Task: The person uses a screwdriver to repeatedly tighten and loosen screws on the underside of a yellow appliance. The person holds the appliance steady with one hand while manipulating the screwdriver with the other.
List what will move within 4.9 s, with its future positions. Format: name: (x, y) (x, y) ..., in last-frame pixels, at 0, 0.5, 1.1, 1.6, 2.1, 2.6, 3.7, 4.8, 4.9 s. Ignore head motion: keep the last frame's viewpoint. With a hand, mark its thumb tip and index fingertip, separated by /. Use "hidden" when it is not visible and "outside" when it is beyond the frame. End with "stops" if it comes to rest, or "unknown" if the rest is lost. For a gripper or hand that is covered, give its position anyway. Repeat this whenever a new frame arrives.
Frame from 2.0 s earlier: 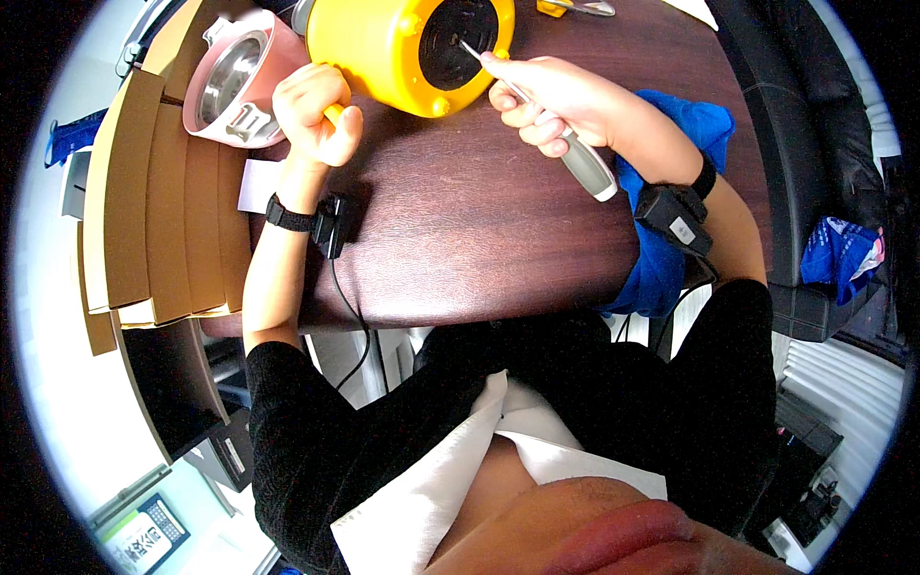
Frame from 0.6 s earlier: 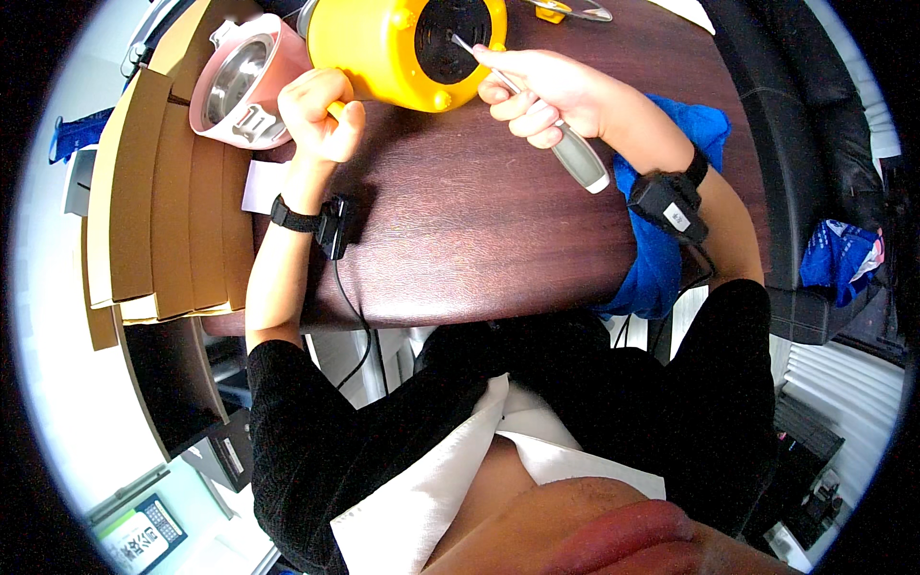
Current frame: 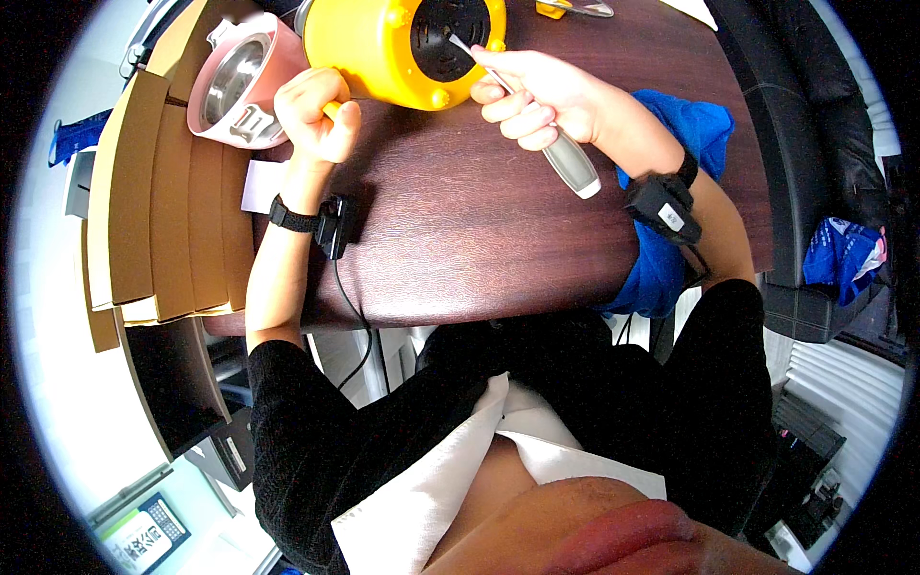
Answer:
yellow electric pot: (401, 42) (415, 59) (418, 66) (417, 57) (399, 45) (395, 46) (399, 52) (393, 78) (394, 69)
gray-handled screwdriver: (535, 118) (564, 120) (552, 135) (543, 92) (527, 119) (561, 68) (548, 73) (512, 107) (529, 112)
left hand: (367, 98)/(335, 104) (377, 126)/(344, 121) (377, 131)/(349, 120) (385, 121)/(353, 119) (354, 101)/(332, 108) (351, 97)/(329, 107) (349, 102)/(327, 107) (383, 79)/outside (378, 64)/outside
right hand: (469, 51)/(496, 90) (492, 71)/(522, 107) (490, 83)/(528, 124) (497, 76)/(538, 93) (511, 84)/(492, 95) (550, 45)/(527, 42) (550, 60)/(554, 102) (510, 108)/(530, 137) (521, 107)/(537, 142)

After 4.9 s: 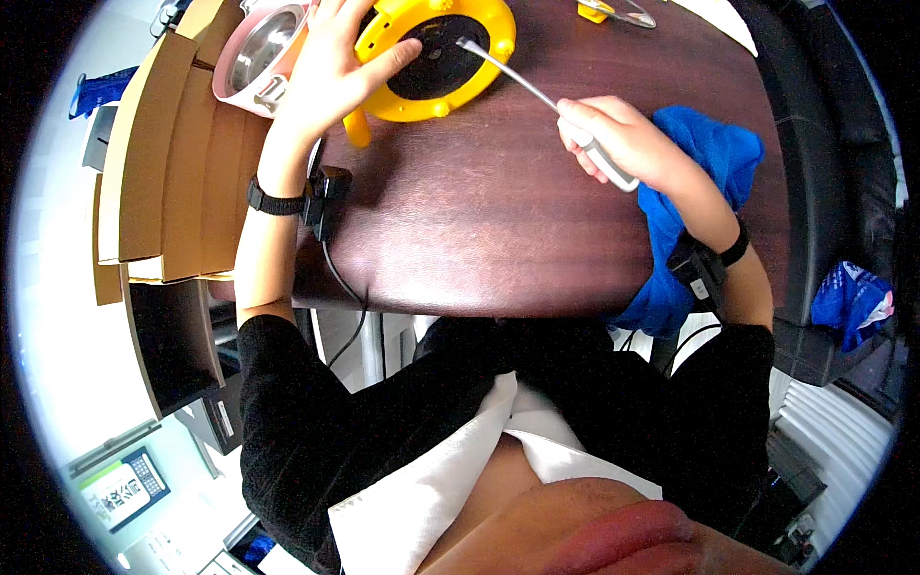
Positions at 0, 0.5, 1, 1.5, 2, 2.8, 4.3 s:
yellow electric pot: (428, 53) (433, 36) (429, 30) (434, 32) (433, 31) (430, 26) hidden
gray-handled screwdriver: (561, 114) (526, 119) (521, 111) (519, 111) (520, 109) (512, 102) (520, 102)
left hand: (413, 47)/outside outside outside outside outside outside unknown
right hand: (554, 107)/(566, 144) (519, 109)/(514, 135) (513, 92)/(506, 123) (513, 88)/(504, 124) (513, 90)/(503, 121) (492, 87)/(493, 116) (505, 73)/(511, 104)

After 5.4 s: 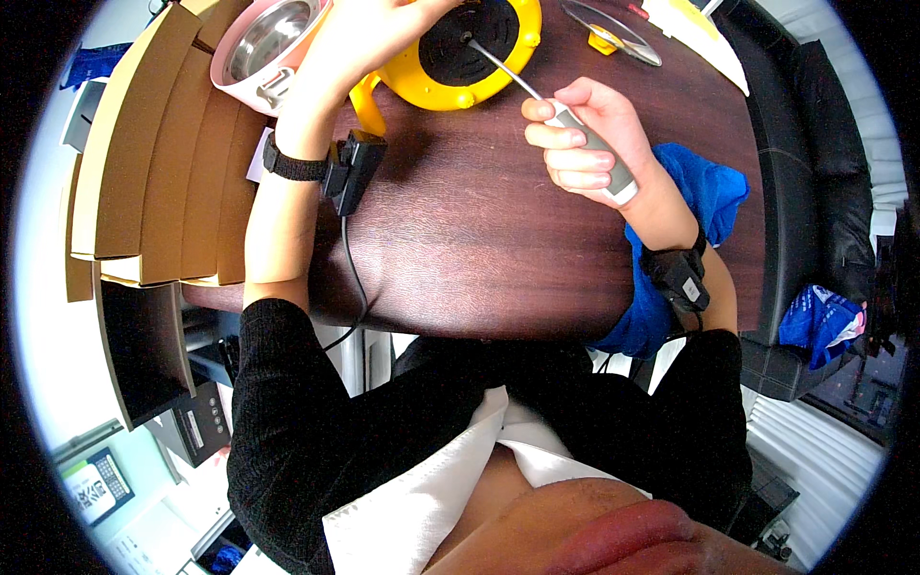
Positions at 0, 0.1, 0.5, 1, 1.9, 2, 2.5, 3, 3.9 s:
left hand: outside outside outside (487, 43)/outside outside outside outside outside (480, 1)/outside
right hand: (561, 86)/(553, 111) (558, 84)/(553, 111) (545, 80)/(544, 111) (533, 105)/(534, 135) (546, 94)/(544, 124) (548, 92)/(547, 122) (548, 94)/(545, 129) stops

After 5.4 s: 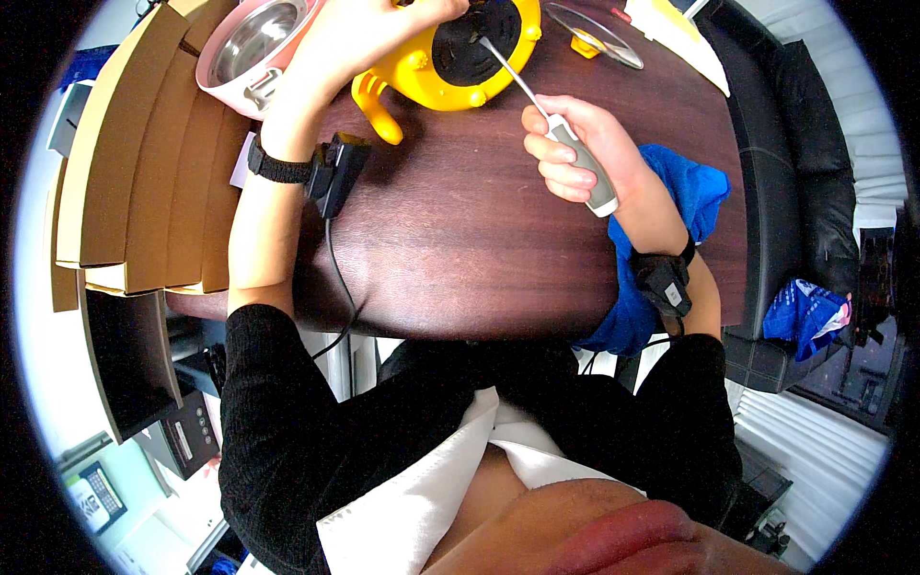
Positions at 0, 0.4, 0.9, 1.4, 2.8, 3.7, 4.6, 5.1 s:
yellow electric pot: (451, 46) (455, 47) (451, 51) (457, 56) (463, 57) (462, 58) (453, 61) (463, 64)
gray-handled screwdriver: (555, 126) (553, 127) (561, 123) (558, 140) (528, 148) (525, 151) (533, 148) (524, 134)
left hand: outside (465, 0)/outside (465, 7)/outside (475, 17)/outside (479, 11)/outside (477, 16)/outside (474, 50)/outside (464, 65)/outside
right hand: (542, 98)/(544, 128) (539, 95)/(544, 118) (549, 92)/(560, 113) (543, 109)/(539, 140) (523, 118)/(513, 150) (512, 129)/(505, 160) (511, 118)/(518, 156) (510, 127)/(524, 140)

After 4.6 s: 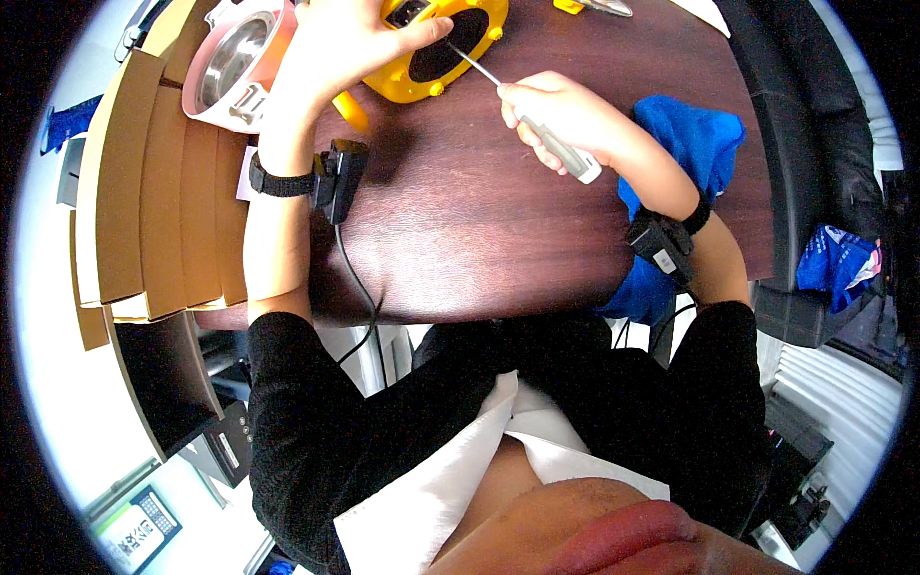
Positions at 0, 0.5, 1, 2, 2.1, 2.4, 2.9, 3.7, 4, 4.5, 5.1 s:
yellow electric pot: (424, 40) (436, 42) (439, 43) (443, 37) (438, 37) (431, 31) (433, 31) (439, 41) stops
gray-handled screwdriver: (526, 114) (516, 101) (522, 116) (519, 114) (520, 114) (534, 111) (535, 115) (560, 119) (557, 131) (577, 81) (564, 122)
left hand: (442, 26)/outside (435, 42)/outside (453, 40)/outside (450, 34)/outside (435, 19)/outside outside outside (425, 3)/outside (432, 5)/outside (427, 2)/outside outside
right hand: (498, 86)/(513, 124) (499, 96)/(518, 107) (500, 95)/(512, 128) (499, 90)/(502, 126) (501, 88)/(503, 126) (517, 83)/(519, 128) (519, 88)/(518, 129) (533, 79)/(536, 124) (536, 93)/(533, 139) (551, 74)/(585, 93) (551, 85)/(548, 131)

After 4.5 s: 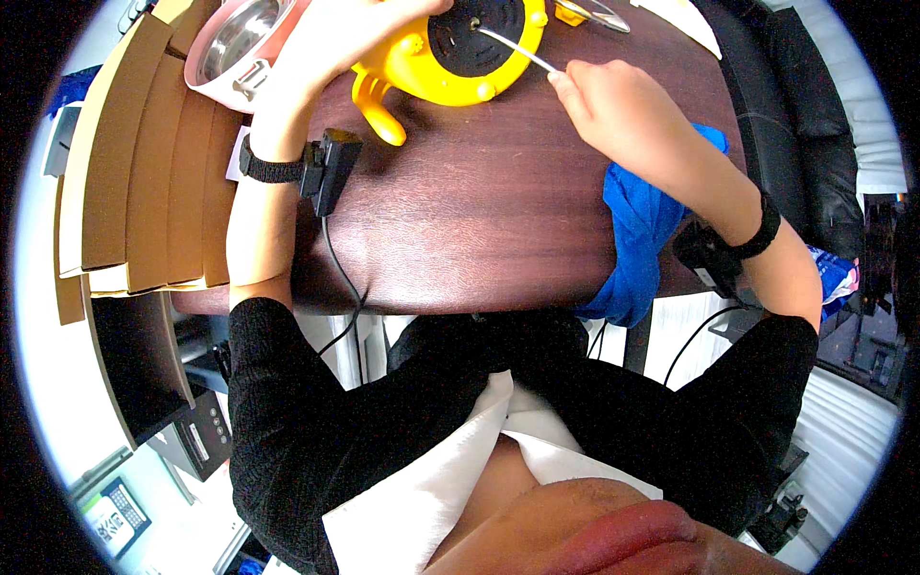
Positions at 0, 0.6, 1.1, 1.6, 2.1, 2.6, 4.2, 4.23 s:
yellow electric pot: (450, 40) (449, 38) (448, 40) (449, 39) (454, 46) (469, 56) (458, 45) (458, 44)
gray-handled screwdriver: (574, 86) (559, 123) (552, 123) (553, 125) (571, 123) (588, 134) (567, 126) (567, 126)
left hand: outside outside outside outside (458, 6)/outside (469, 25)/outside (459, 10)/outside (459, 10)/outside
right hand: (551, 78)/(579, 98) (550, 88)/(544, 130) (542, 86)/(540, 130) (542, 89)/(541, 131) (550, 88)/(554, 130) (566, 101)/(574, 141) (549, 90)/(570, 123) (549, 89)/(570, 122)

